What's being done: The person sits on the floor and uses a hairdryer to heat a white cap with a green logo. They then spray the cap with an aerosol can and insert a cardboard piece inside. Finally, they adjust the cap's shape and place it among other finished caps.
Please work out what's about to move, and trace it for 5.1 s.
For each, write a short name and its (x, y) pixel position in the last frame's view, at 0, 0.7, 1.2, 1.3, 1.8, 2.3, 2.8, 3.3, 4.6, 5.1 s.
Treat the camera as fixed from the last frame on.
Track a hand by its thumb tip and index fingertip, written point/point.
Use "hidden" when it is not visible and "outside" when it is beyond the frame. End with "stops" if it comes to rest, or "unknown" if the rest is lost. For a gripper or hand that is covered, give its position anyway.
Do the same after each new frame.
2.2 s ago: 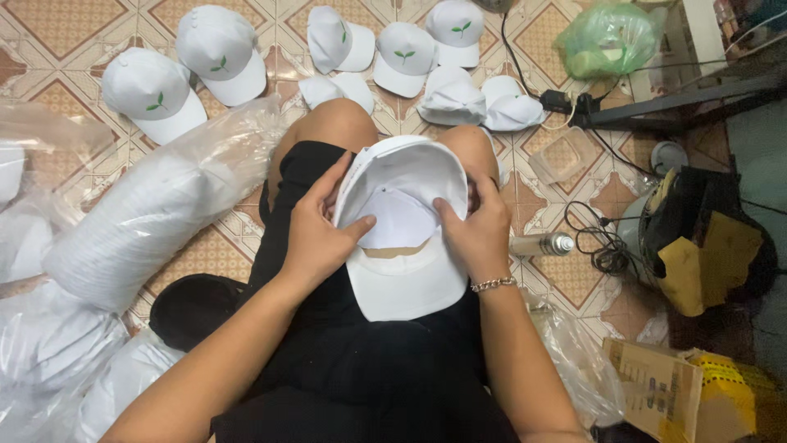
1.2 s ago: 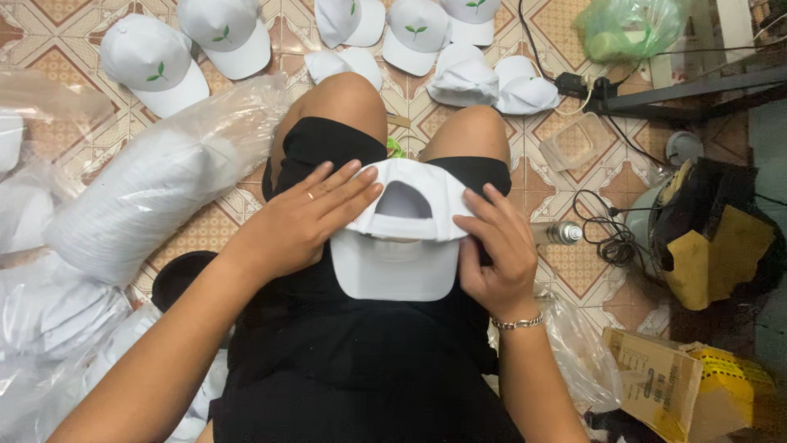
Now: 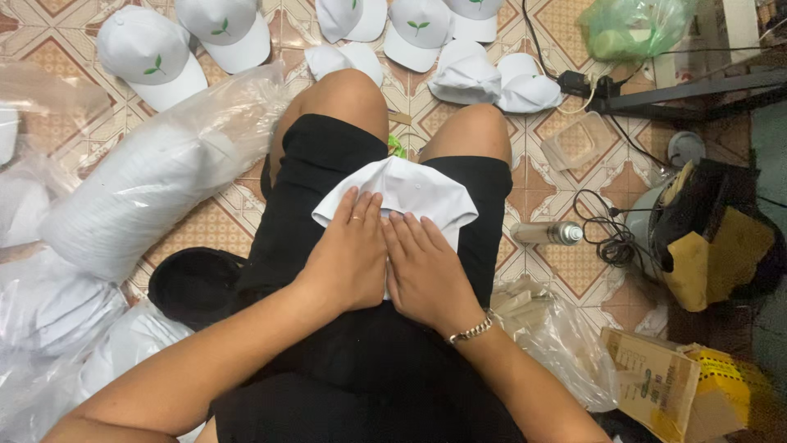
white cap with green sprout logo: (396, 215) (399, 231) (399, 230) (398, 230) (398, 233) (404, 229) (410, 220) (372, 291) (383, 282) (392, 187)
left hand: (382, 257)/(380, 209) (366, 182)/(359, 169) (364, 178)/(358, 167) (364, 179)/(356, 174) (364, 193)/(360, 164) (369, 199)/(357, 162) (428, 242)/(433, 231) (345, 233)/(371, 243) (312, 214)/(342, 210) (291, 166)/(357, 153)
right hand: (392, 262)/(389, 217) (366, 245)/(371, 199) (352, 244)/(376, 195) (351, 245)/(375, 197) (441, 207)/(468, 169) (465, 211)/(486, 178) (377, 346)/(402, 337) (459, 243)/(422, 223) (492, 231)/(424, 223) (501, 155)/(439, 141)

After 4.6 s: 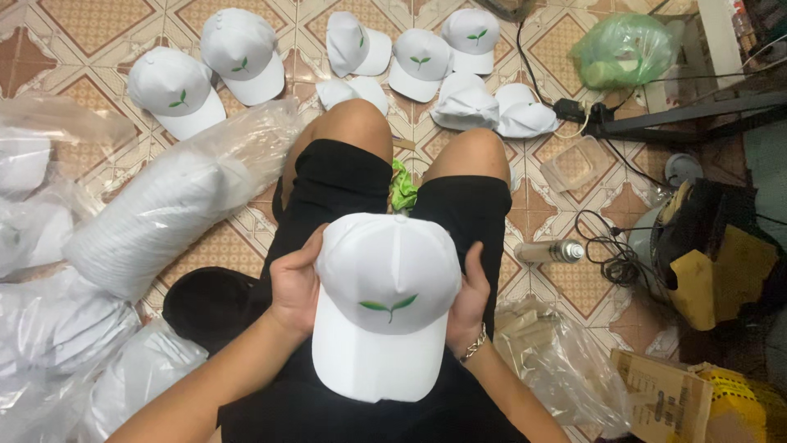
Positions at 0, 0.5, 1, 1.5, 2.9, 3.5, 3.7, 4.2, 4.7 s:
white cap with green sprout logo: (385, 303) (390, 211) (387, 162) (364, 229) (404, 125) stops
left hand: (314, 235)/(341, 231) (294, 192)/(352, 178) (313, 147)/(359, 118) (340, 140)/(369, 157) (322, 13)/(332, 18) (88, 180)/(94, 180) (128, 272)/(105, 274) (90, 273)/(77, 274) (97, 284)/(81, 289)
right hand: (482, 245)/(418, 240) (484, 175)/(428, 165) (473, 137)/(426, 124) (482, 219)/(418, 197) (456, 153)/(444, 155) (415, 160)/(418, 137) (321, 156)/(313, 150) (242, 215)/(231, 208) (208, 240)/(196, 241)

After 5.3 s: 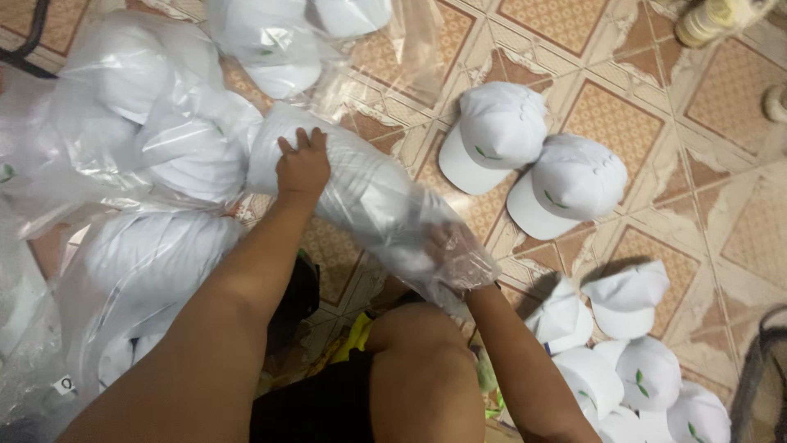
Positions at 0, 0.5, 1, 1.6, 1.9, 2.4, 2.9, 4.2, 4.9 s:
small stack of white caps: (416, 252) (629, 413) outside outside outside outside outside outside outside
left hand: (324, 138)/(313, 126) (337, 126)/(324, 106) outside outside outside outside outside outside outside
right hand: (439, 260)/(436, 252) (581, 431)/(629, 436) outside outside outside outside outside outside outside

